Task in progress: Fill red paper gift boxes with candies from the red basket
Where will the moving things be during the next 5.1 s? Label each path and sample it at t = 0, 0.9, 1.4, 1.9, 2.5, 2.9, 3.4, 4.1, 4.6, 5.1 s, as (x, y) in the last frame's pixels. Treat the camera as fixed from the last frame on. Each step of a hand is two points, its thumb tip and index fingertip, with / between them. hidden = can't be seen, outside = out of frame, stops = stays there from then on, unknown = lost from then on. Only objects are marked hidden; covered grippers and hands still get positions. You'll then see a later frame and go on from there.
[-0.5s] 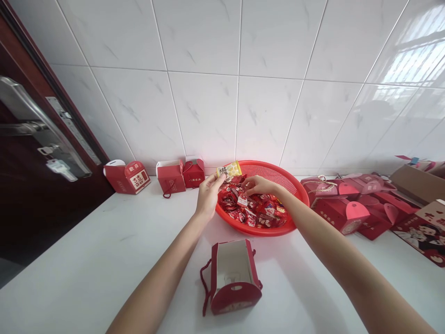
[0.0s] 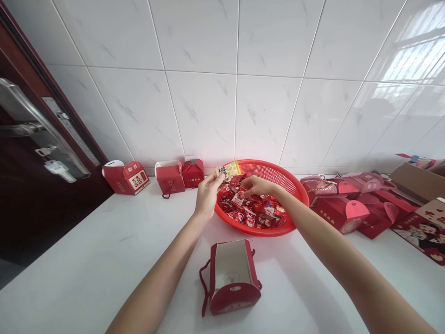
yellow candy packet: (228, 170) (227, 170) (227, 170) (229, 171) (234, 175) (231, 177) (241, 180) (240, 180) (239, 180) (226, 188)
dark red candy packet: hidden hidden hidden hidden (257, 165) (241, 175) (238, 172) (236, 172) (234, 171) (244, 184)
small orange-red candy: hidden hidden hidden hidden hidden hidden hidden hidden (268, 161) (261, 201)
left hand: (229, 174)/(226, 179) (228, 174)/(224, 179) (228, 173)/(224, 177) (226, 175)/(227, 181) (232, 177)/(229, 185) (239, 180)/(236, 190) (243, 183)/(240, 184) (241, 182)/(240, 183) (239, 181)/(238, 185) (243, 198)/(226, 205)
right hand: (239, 199)/(249, 192) (253, 164)/(254, 165) (242, 182)/(245, 184) (225, 171)/(225, 170) (252, 163)/(253, 168) (239, 173)/(248, 180) (254, 161)/(249, 172) (257, 209)/(257, 204) (265, 161)/(266, 168) (264, 206)/(259, 203)

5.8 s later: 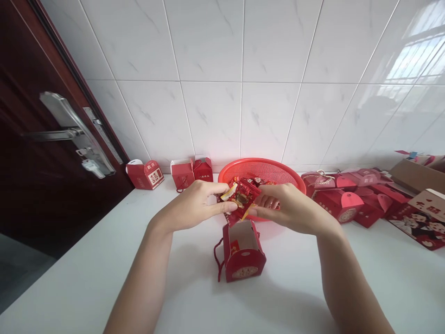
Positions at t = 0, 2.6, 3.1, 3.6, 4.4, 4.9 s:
red gift box with cord handles: (243, 251) hidden hidden (243, 261) (236, 263) (235, 263)
yellow candy packet: (229, 192) (233, 224) (230, 232) (239, 255) (230, 254) (237, 256)
dark red candy packet: (244, 195) hidden hidden (244, 276) (244, 238) (244, 239)
right hand: (249, 211)/(254, 212) (245, 226)/(261, 237) (241, 231)/(255, 239) (256, 236)/(262, 245) (252, 237)/(265, 242) (251, 239)/(266, 247)

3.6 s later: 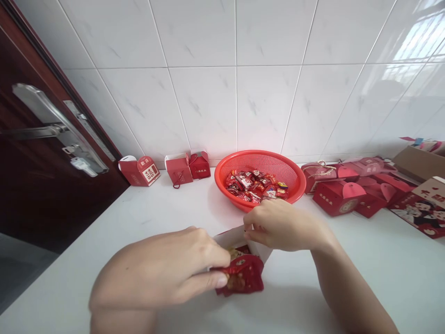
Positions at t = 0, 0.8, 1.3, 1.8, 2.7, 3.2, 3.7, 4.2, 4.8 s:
red gift box with cord handles: (242, 255) (234, 258) (234, 258) (234, 260) (234, 258) (236, 253) stops
yellow candy packet: (235, 253) (226, 252) (234, 253) (235, 254) hidden hidden hidden hidden hidden
dark red candy packet: (241, 276) (242, 234) (242, 235) hidden hidden hidden hidden hidden hidden
left hand: (228, 265)/(208, 281) (223, 247)/(207, 252) (224, 257)/(211, 246) (229, 272)/(218, 249) (233, 260)/(231, 243) (233, 226)/(240, 221) (234, 228)/(230, 213) (233, 242)/(233, 232) (235, 247)/(236, 236)
right hand: (253, 231)/(261, 241) (249, 233)/(264, 238) (249, 235)/(264, 242) (241, 250)/(247, 251) (240, 244)/(238, 241) (252, 241)/(244, 235) (257, 258)/(260, 244) (247, 245)/(254, 234) (237, 239)/(261, 238)

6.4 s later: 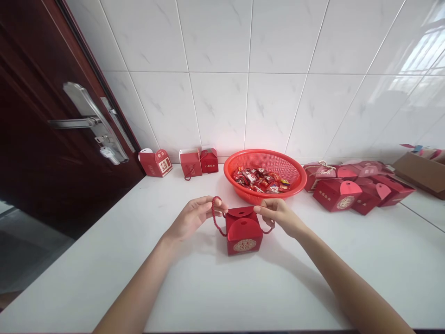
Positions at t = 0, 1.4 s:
red gift box with cord handles: (243, 231) (263, 228)
left hand: (214, 202)/(219, 208) (250, 214)/(250, 206)
right hand: (253, 208)/(268, 217) (264, 195)/(274, 202)

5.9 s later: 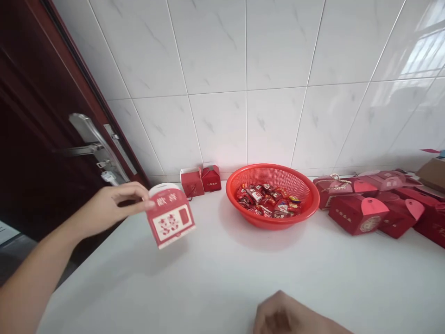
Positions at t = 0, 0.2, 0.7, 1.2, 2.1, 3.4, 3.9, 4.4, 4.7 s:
red gift box with double-happiness label: (170, 215) (219, 249) (263, 263) (258, 262) (254, 269) stops
left hand: (157, 203)/(146, 207) (200, 268)/(193, 276) (247, 293)/(237, 300) (241, 257)/(245, 252) (256, 299)/(247, 240) (229, 205)/(227, 215) (237, 221)/(237, 229) (237, 223)/(236, 231) (235, 228)/(236, 232)
right hand: outside (265, 267)/(267, 274) (284, 252)/(283, 234) (286, 246)/(281, 233) (277, 254)/(272, 243) (268, 189)/(268, 181) (269, 213)/(258, 190) (255, 214)/(248, 192) (256, 216)/(242, 208)

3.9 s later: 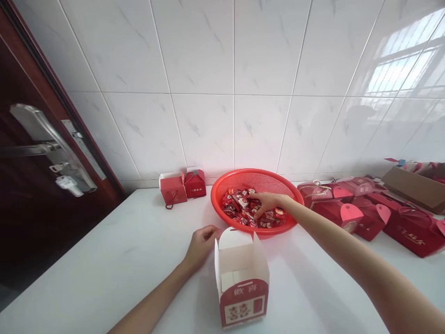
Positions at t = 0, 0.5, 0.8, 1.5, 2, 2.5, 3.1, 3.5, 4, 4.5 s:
red and white wrapped candy: hidden hidden hidden hidden hidden hidden hidden (237, 190) (232, 184) (229, 188)
left hand: (222, 232)/(222, 240) (222, 234)/(221, 243) (219, 240)/(220, 244) (219, 231)/(218, 241) (206, 225)/(209, 233) (217, 221)/(224, 222) (219, 220)/(218, 235) (235, 207)/(235, 202) (231, 191)/(225, 196) (233, 189)/(232, 194)
right hand: (255, 221)/(245, 197) (241, 223)/(235, 199) (242, 225)/(228, 216) (233, 221)/(240, 218) (229, 203)/(237, 202) (233, 194)/(231, 194) (242, 229)/(233, 226) (231, 194)/(238, 202) (236, 186)/(236, 189) (238, 202)/(226, 193)

